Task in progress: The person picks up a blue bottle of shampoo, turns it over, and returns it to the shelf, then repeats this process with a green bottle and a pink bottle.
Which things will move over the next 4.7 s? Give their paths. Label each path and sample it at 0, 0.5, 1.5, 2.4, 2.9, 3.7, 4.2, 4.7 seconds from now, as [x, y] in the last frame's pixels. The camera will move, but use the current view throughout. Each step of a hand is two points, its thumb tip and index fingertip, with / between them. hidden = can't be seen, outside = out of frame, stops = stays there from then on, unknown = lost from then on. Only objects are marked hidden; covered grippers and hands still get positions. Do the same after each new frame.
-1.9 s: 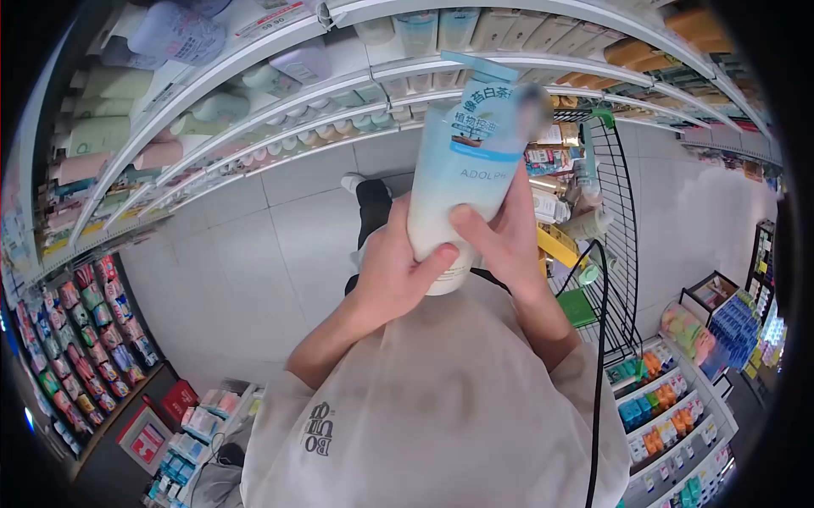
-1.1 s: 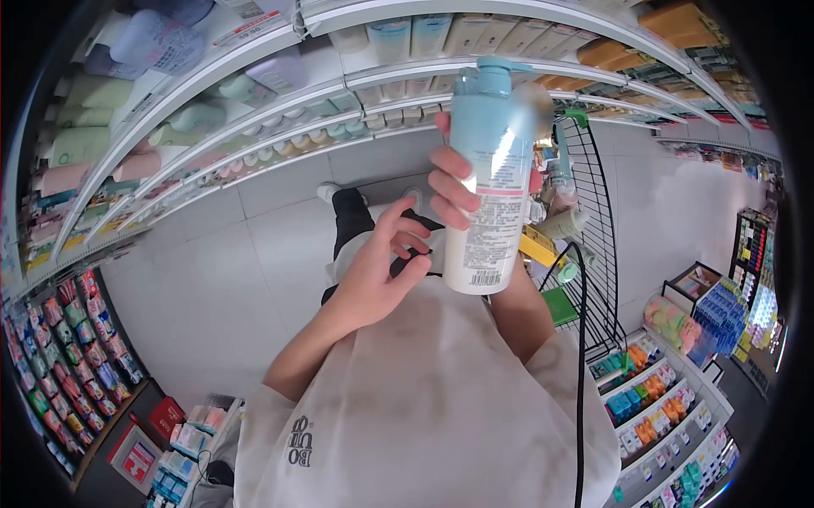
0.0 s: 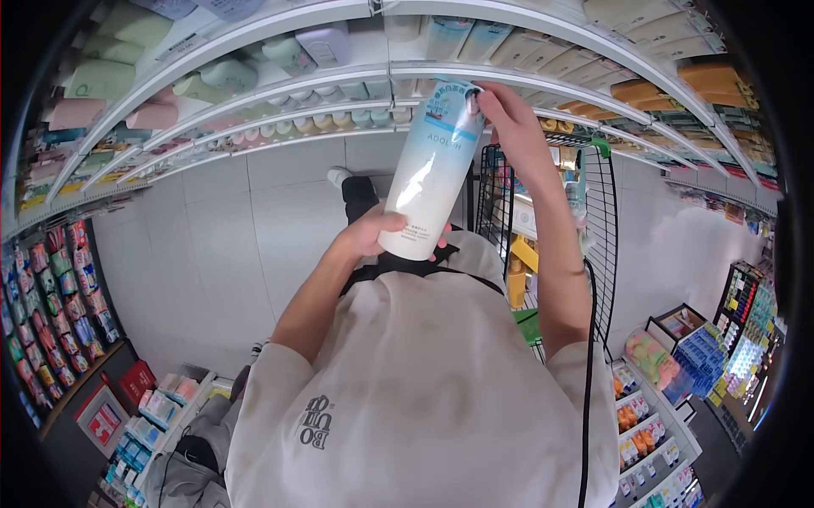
blue and white shampoo bottle: [432, 171] [413, 151] [387, 47] [400, 40] [406, 36] [414, 38] stops
black wire shopping cart with green trim: [555, 244] [555, 244] [555, 244] [555, 244] [550, 249] [540, 254] [506, 264] [476, 250]
left hand: [405, 223]/[445, 207] [400, 179]/[425, 171] [398, 69]/[397, 52] [399, 42]/[384, 44] [398, 42]/[385, 35] [284, 246]/[289, 243] [238, 269]/[237, 262] [245, 275]/[248, 265]
right hand: [484, 93]/[473, 89] [417, 73]/[416, 84] [387, 63]/[382, 44] [439, 113]/[442, 90] [501, 237]/[507, 234] [495, 241]/[494, 230] [477, 241]/[474, 233] [428, 242]/[432, 239]

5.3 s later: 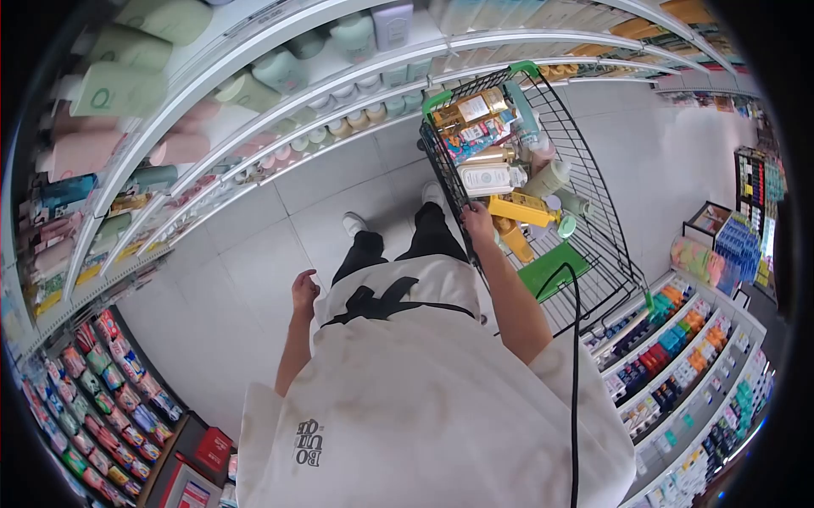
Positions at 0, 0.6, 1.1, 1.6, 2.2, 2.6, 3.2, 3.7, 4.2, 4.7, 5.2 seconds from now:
mint green pump shampoo bottle: hidden hidden hidden [425, 256] [440, 273] [443, 254] [260, 300] [237, 314] [238, 325] [244, 335] [260, 348]
black wire shopping cart with green trim: [528, 197] [471, 212] [463, 218] [458, 227] stops
left hand: [310, 278]/[315, 272] [280, 306]/[277, 295] [278, 304]/[278, 292] [279, 302]/[284, 296] [271, 298]/[275, 291] [270, 234]/[271, 222] [245, 325]/[290, 260] [206, 317]/[276, 308] [206, 336]/[281, 313] [262, 366]/[261, 285] [285, 311]/[258, 271]
right hand: [465, 207]/[465, 207] [414, 216]/[420, 215] [391, 225]/[399, 220] [439, 256]/[445, 244] [445, 285]/[459, 274] [455, 270]/[477, 260] [218, 256]/[230, 231] [222, 302]/[231, 250] [223, 322]/[232, 254] [217, 373]/[202, 326] [223, 378]/[209, 371]

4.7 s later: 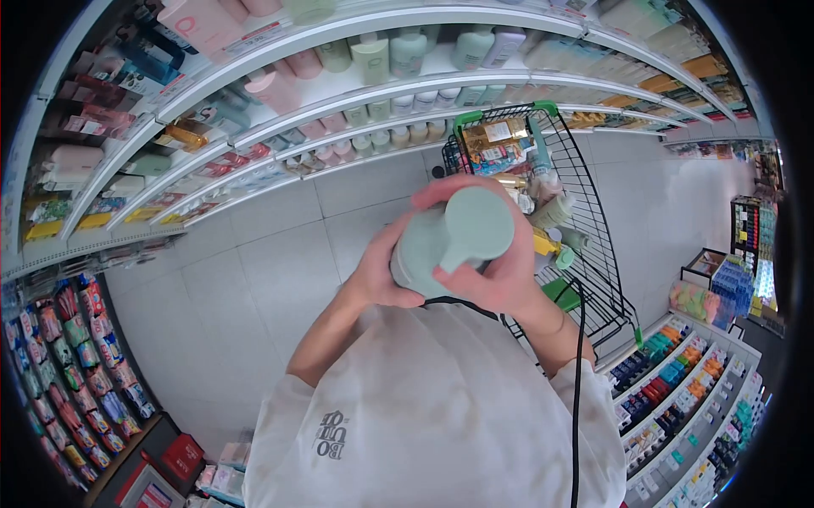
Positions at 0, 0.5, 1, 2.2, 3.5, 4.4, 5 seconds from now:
mint green pump shampoo bottle: [443, 244] [440, 272] [474, 250] [353, 271] [374, 263] [345, 265] [338, 267]
left hand: [423, 304]/[432, 210] [437, 252]/[424, 199] [410, 308]/[432, 217] [308, 309]/[396, 262] [319, 296]/[413, 258] [283, 298]/[390, 250] [279, 307]/[387, 257]
right hand: [438, 270]/[437, 197] [411, 294]/[424, 265] [574, 235]/[535, 192] unknown

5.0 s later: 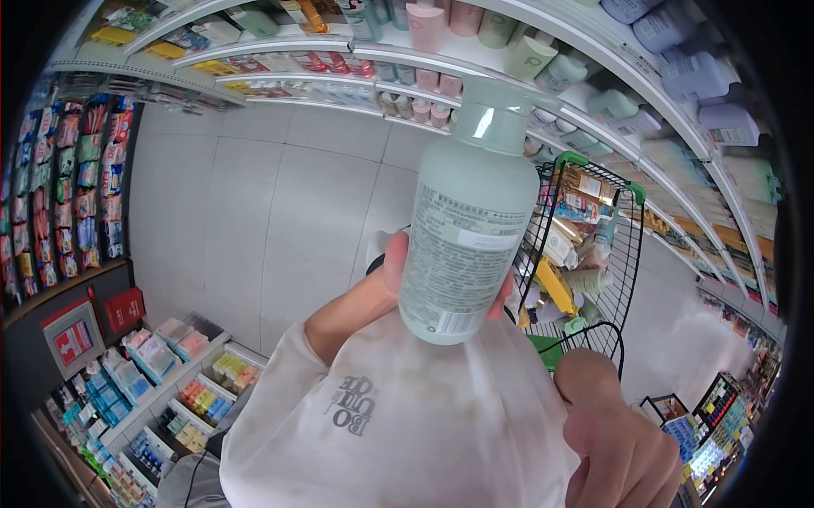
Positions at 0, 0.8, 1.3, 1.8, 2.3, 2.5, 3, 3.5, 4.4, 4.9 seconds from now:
mint green pump shampoo bottle: [468, 222] [449, 214] [453, 208] [452, 204] [472, 193] [474, 188] [468, 180] [486, 182] [496, 176] [500, 173]
left hand: [378, 225]/[514, 241] [361, 218]/[498, 225] [360, 210]/[496, 218] [352, 204]/[499, 208] [375, 201]/[517, 199] [375, 190]/[512, 198] [375, 181]/[506, 187] [430, 203]/[502, 181] unknown
right hand: outside/[610, 507] outside/[641, 502] outside/[646, 496] outside/[630, 500] [640, 331]/[631, 327] [551, 257]/[568, 271] [574, 275]/[577, 277] [574, 246]/[565, 250] [683, 472]/[656, 443] [688, 480]/[654, 436]

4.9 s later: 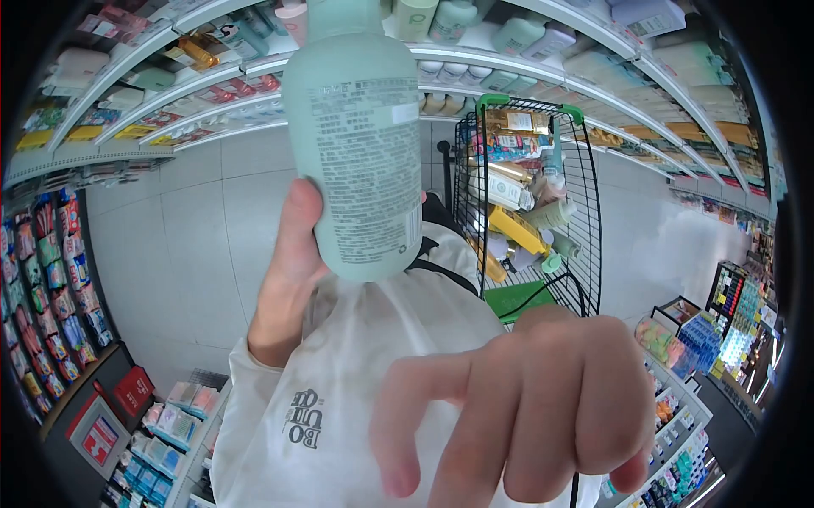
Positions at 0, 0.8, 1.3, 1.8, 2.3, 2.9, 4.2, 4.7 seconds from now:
mint green pump shampoo bottle: [355, 145] [366, 143] [364, 157] [449, 136] [457, 156] [450, 137] [466, 138] [455, 139]
left hand: [275, 176]/[382, 135] [292, 187]/[385, 143] [291, 184]/[380, 149] [428, 237]/[385, 126] [446, 260]/[397, 129] [439, 228]/[393, 123] [460, 248]/[400, 120] [440, 241]/[403, 121]
right hand: [671, 489]/[617, 415] [679, 291]/[624, 313] [361, 218]/[430, 85] [506, 151]/[426, 106] [533, 166]/[430, 121] [432, 196]/[472, 106] [509, 147]/[496, 96] [495, 158]/[496, 96]

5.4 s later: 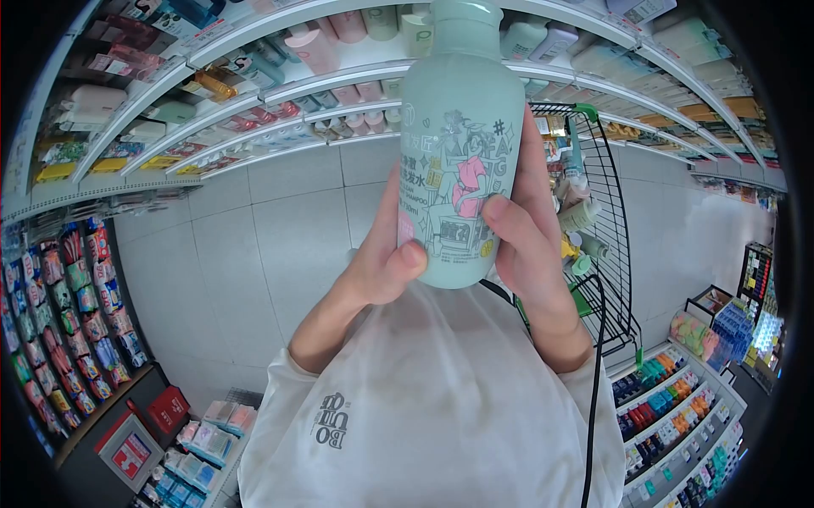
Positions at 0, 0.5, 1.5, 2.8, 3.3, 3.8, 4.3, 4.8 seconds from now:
mint green pump shampoo bottle: [459, 155] [459, 152] [507, 149] [460, 171] [471, 129] [504, 99] [519, 72] [499, 28]
right hand: [490, 197]/[508, 102] [485, 193]/[508, 100] [551, 164]/[493, 130] [505, 179]/[521, 126] [517, 127]/[509, 116] [541, 102]/[539, 83] [508, 75]/[519, 54] [487, 33]/[502, 15]

